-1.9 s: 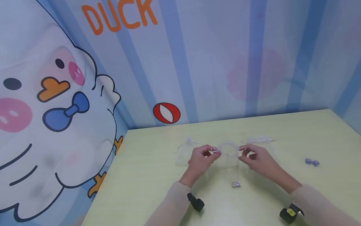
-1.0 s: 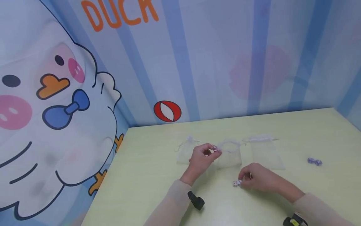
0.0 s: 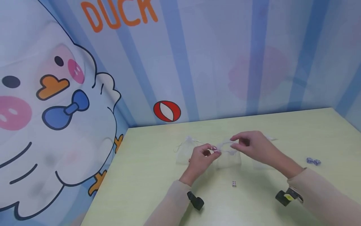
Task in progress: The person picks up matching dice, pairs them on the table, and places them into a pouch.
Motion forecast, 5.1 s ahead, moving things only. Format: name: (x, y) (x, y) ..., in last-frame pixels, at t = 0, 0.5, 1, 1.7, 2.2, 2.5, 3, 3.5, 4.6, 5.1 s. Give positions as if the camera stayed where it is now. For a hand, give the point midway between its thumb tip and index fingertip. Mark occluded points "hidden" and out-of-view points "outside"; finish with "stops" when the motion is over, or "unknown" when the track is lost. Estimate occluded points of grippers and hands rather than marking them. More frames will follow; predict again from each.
white die: (233, 153) (235, 163) (235, 164) (235, 164) (235, 164) (235, 164) (235, 163) (231, 163) stops
white die: (234, 184) (234, 184) (234, 184) (233, 181) (230, 160) (232, 143) (229, 154) (226, 164) stops
left hand: (217, 149) (217, 149) (217, 149) (217, 149) (217, 149) (218, 150) (217, 149) (217, 149) (203, 143) (198, 143)
right hand: (227, 142) (226, 148) (227, 173) (227, 178) (224, 158) (226, 144) (224, 142) (237, 142) (248, 145) (252, 145)

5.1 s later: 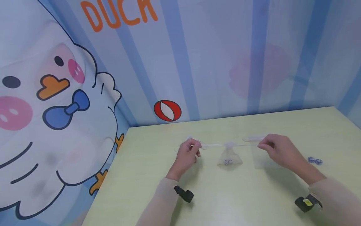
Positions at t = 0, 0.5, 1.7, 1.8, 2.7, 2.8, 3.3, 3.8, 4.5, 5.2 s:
white die: (231, 162) (230, 162) (221, 162) stops
white die: (227, 163) (226, 162) (217, 162) stops
sheer white drawstring pouch: (230, 155) (228, 153) (219, 151) (220, 151) (224, 153) (223, 152) (218, 150) stops
blue die: (311, 159) (311, 159) (311, 159) (311, 159) (311, 159) hidden hidden hidden (312, 160) (285, 165)
left hand: (199, 142) (213, 149) (209, 144) (209, 144) (218, 133) (226, 134) (247, 143) (253, 151) (252, 157) (253, 156)
right hand: (252, 144) (248, 147) (259, 153) (259, 154) (269, 157) (270, 158) (276, 156) (293, 155) (302, 156) (275, 162)

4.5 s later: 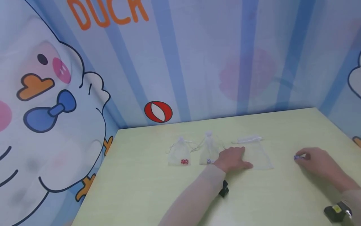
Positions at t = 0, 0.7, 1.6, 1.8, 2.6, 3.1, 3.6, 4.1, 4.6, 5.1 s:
blue die: (297, 158) (273, 163) (243, 180) stops
blue die: (303, 159) (303, 159) (303, 159) (303, 159) (303, 159) (303, 159) (303, 159) (291, 162) (261, 175) (247, 179)
right hand: (287, 154) (264, 160) (236, 177) (236, 177) (258, 161) (290, 154) (291, 157) (280, 161) (252, 172) (241, 176)

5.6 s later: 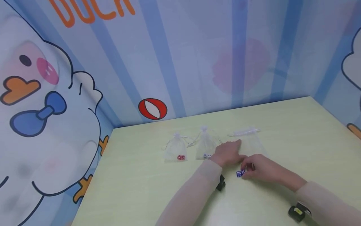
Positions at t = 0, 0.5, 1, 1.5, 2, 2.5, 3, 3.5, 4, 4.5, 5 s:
sheer white drawstring pouch: (250, 144) (250, 144) (247, 146) (244, 138) (242, 142) (244, 143) (243, 142) (242, 143) stops
blue die: (243, 173) (243, 173) (243, 173) (243, 173) (243, 173) (243, 173) (243, 173) (243, 174) (245, 157) (252, 133) (250, 135)
left hand: (239, 148) (238, 143) (228, 138) (230, 131) (227, 136) (228, 138) stops
right hand: (236, 169) (253, 139) (250, 138) (246, 135) (246, 138) (250, 142) (240, 165) (238, 170) (240, 155) (248, 134) (245, 134)

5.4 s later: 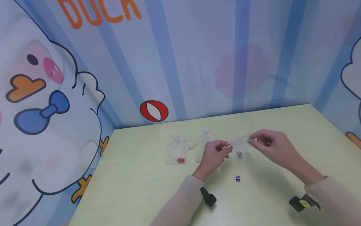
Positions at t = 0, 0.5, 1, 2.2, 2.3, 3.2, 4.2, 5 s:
blue die: (238, 179) (238, 179) (238, 178) (243, 150) (245, 143) (236, 157) (235, 160) (236, 161)
blue die: (239, 154) (240, 154) (241, 154) (241, 155) (241, 155) (244, 155) (242, 161) (243, 163)
left hand: (228, 144) (228, 143) (228, 143) (228, 143) (228, 143) (228, 144) (220, 137) (212, 138)
right hand: (243, 140) (234, 162) (232, 176) (238, 149) (239, 144) (244, 132) (249, 138) (262, 136)

